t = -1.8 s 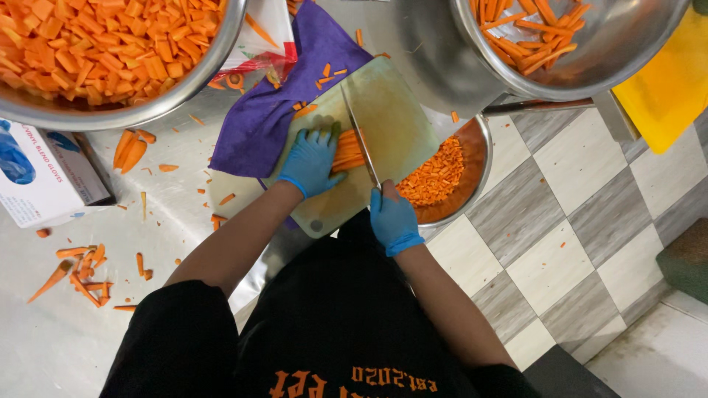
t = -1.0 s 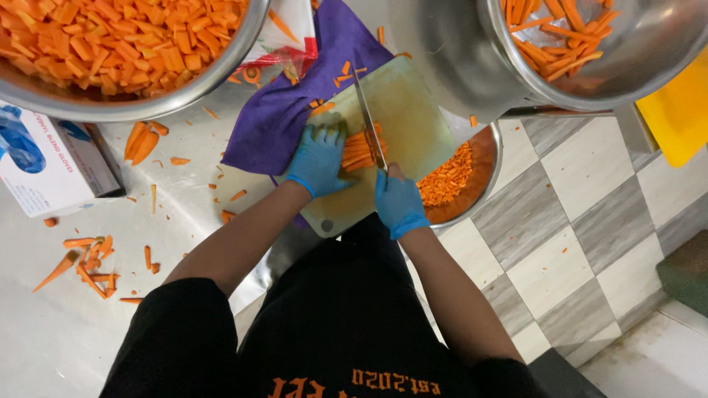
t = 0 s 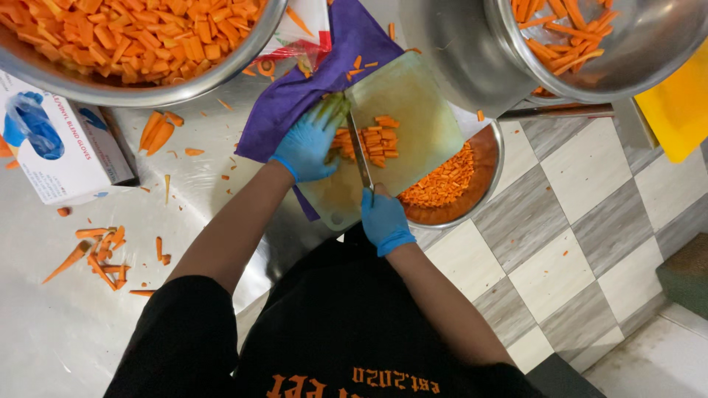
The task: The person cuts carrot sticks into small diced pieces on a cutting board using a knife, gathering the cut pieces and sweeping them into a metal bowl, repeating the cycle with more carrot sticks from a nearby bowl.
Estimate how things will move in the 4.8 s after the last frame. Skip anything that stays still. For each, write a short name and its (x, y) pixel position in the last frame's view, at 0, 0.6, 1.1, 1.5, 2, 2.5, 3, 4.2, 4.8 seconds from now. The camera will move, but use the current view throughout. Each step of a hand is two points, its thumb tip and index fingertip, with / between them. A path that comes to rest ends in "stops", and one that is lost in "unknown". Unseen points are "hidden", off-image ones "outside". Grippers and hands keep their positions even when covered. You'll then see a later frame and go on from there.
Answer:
kitchen knife: (358, 149) (357, 145) (473, 220) (531, 257) (546, 240) (542, 242) (535, 246) (450, 161) (442, 154)
bunch of carrot sticks: (367, 142) (373, 141) (438, 158) hidden hidden hidden hidden hidden hidden
bunch of carrot sticks: hidden hidden hidden hidden hidden outside (629, 35) (409, 143) (390, 142)
left hand: (337, 161)/(343, 106) (349, 176)/(349, 113) (423, 188)/(459, 141) (578, 80)/(601, 73) outside (615, 6)/outside (617, 50)/(626, 25) (408, 162)/(403, 131) (328, 176)/(327, 157)
right hand: (365, 189)/(373, 192) (356, 183)/(362, 191) (462, 262)/(454, 268) (512, 282)/(499, 284) (531, 264)/(519, 266) (527, 264)/(515, 266) (519, 268)/(507, 270) (448, 201)/(450, 207) (442, 190)/(450, 197)

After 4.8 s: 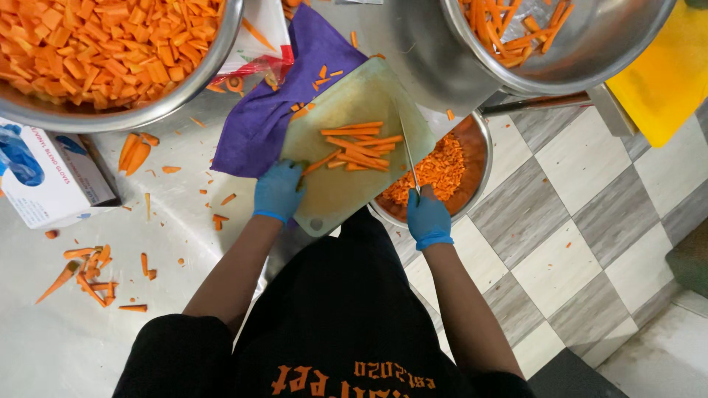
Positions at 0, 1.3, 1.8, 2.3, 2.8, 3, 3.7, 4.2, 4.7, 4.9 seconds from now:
kitchen knife: (409, 155) (398, 142) (404, 151) (409, 151) (412, 103) (416, 106) (387, 139) stops
left hand: (299, 184)/(297, 165) (355, 172)/(361, 147) (345, 163)/(344, 159) (301, 151)/(279, 118) (348, 169)/(328, 129) (363, 181)/(369, 145) (341, 148)/(320, 118) (321, 151)/(311, 132) (347, 166)/(338, 137) (345, 165)/(348, 136)
right hand: (412, 190)/(421, 197) (399, 186)/(403, 186) (404, 196)/(405, 203) (405, 196)/(406, 202) (387, 150)/(398, 152) (392, 149)/(397, 151) (395, 182)/(402, 178) (393, 186)/(399, 185) stops

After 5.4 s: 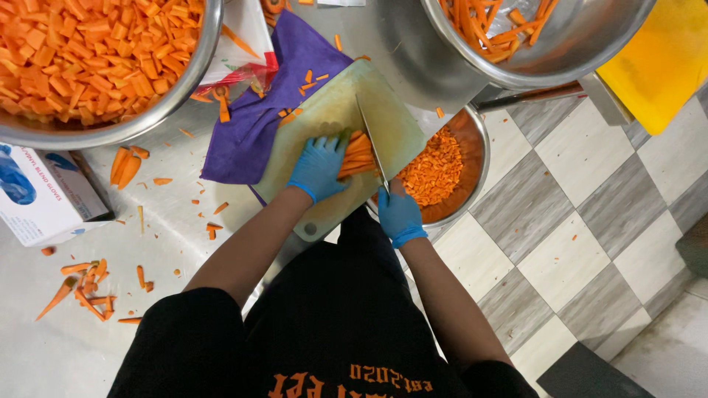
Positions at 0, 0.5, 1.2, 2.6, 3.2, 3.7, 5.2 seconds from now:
kitchen knife: (372, 142) (361, 142) (350, 135) (326, 145) (400, 171) (375, 181) (333, 202)
left hand: (351, 183)/(346, 129) (354, 175)/(342, 130) (345, 181)/(327, 135) (321, 188)/(314, 137) (350, 166)/(338, 130) (314, 154)/(306, 145) (307, 182)/(299, 179)
right hand: (382, 189)/(390, 185) (375, 188)/(384, 188) (360, 180)/(371, 181) (336, 183)/(341, 188) (404, 217)/(400, 227) (390, 230)/(390, 229) (358, 238)/(364, 235)

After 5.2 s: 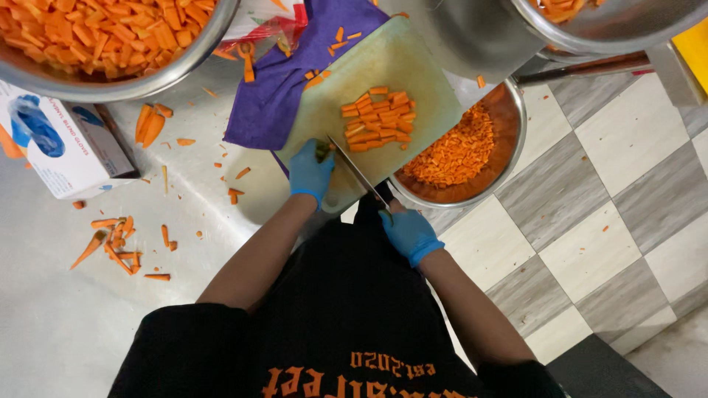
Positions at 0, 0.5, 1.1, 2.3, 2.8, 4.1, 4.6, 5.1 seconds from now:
kitchen knife: (357, 174) (435, 176) (425, 173) (423, 176) (329, 174) (443, 185) (341, 169) (323, 158)
bunch of carrot sticks: (378, 119) (387, 115) (386, 115) (382, 118) (382, 118) (407, 121) (406, 119) (396, 107)
left hand: (332, 151)/(323, 147) (375, 140)/(370, 132) (373, 133)/(371, 129) (363, 163)/(359, 142) (316, 171)/(310, 167) (411, 114)/(416, 82) (363, 97)/(361, 81) (410, 132)/(420, 116)
right hand: (381, 213)/(387, 210) (442, 225)/(440, 235) (433, 223)/(431, 231) (426, 227)/(427, 230) (354, 217)/(358, 218) (445, 233)/(441, 241) (350, 196)/(355, 189) (349, 202)/(354, 196)

